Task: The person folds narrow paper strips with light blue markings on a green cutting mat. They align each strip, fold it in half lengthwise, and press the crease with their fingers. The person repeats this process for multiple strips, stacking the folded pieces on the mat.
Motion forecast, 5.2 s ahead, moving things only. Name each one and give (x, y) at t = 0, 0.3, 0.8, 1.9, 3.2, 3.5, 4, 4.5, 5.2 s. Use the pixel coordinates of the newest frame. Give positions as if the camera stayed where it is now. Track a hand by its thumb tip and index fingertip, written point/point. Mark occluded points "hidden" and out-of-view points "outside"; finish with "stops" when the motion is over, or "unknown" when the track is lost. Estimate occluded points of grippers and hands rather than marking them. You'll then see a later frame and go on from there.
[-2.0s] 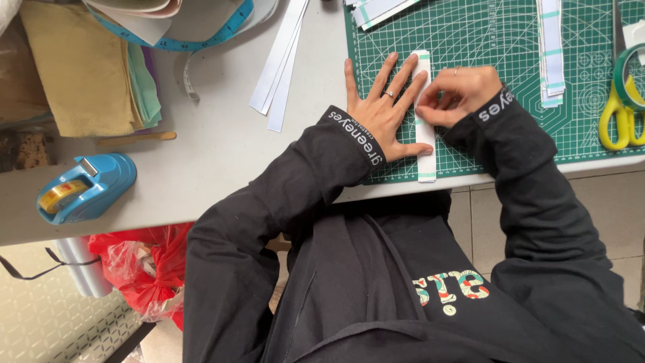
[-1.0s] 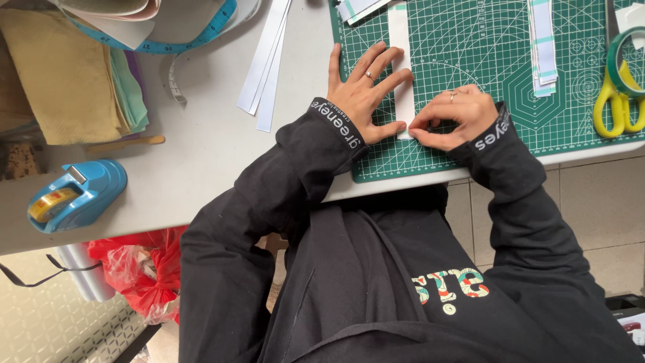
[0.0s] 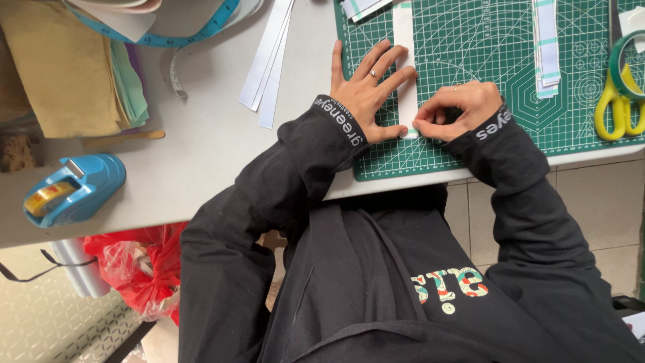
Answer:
left hand: (405, 136)/(410, 69) (405, 136)/(410, 70) (405, 136)/(410, 68) (403, 125)/(412, 67) (409, 114)/(413, 106) (413, 124)/(410, 114) stops
right hand: (418, 125)/(423, 121) (417, 124)/(423, 119) (418, 123)/(422, 118) (417, 121)/(423, 114) (434, 128)/(433, 118) (427, 133)/(425, 123) (435, 133)/(425, 127) (433, 136)/(422, 132) (436, 141)/(422, 134)

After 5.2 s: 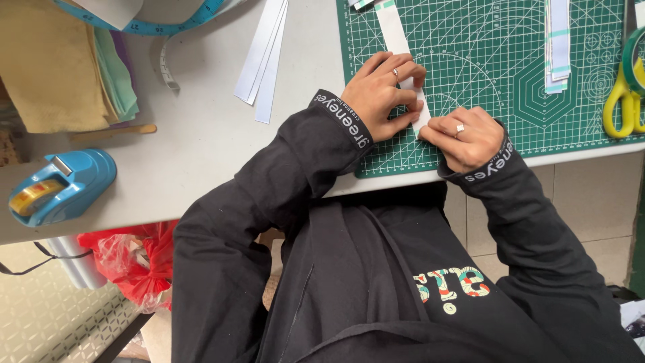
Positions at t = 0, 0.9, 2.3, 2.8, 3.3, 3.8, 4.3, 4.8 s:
white paper strip with light blue marks: (401, 69) (394, 69) (594, 5) (547, 20) stops
left hand: (414, 115)/(412, 109) (396, 95)/(415, 84) (379, 51)/(397, 7) (377, 57)/(401, 14) (366, 33)/outside outside outside outside
right hand: (437, 134)/(423, 126) (417, 125)/(427, 92) (611, 26)/(612, 0) (544, 66)/(550, 37) (538, 58)/(566, 24) (545, 56)/(574, 25) (568, 32)/outside (584, 27)/outside

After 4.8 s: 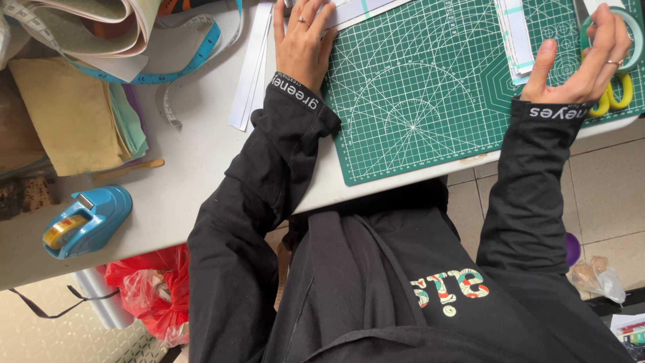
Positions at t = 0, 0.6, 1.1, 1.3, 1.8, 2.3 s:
white paper strip with light blue marks: (359, 8) (393, 61) (386, 103) stops
left hand: (339, 13)/outside (363, 93)/(373, 89) (327, 117)/(355, 120) (361, 107)/(387, 100) (398, 137)/(417, 107) (401, 137)/(420, 107)
right hand: (549, 22)/outside (546, 41)/(574, 16) (477, 88)/(473, 84) (454, 98)/(451, 88) (447, 80)/(444, 81) (447, 81)/(445, 82)

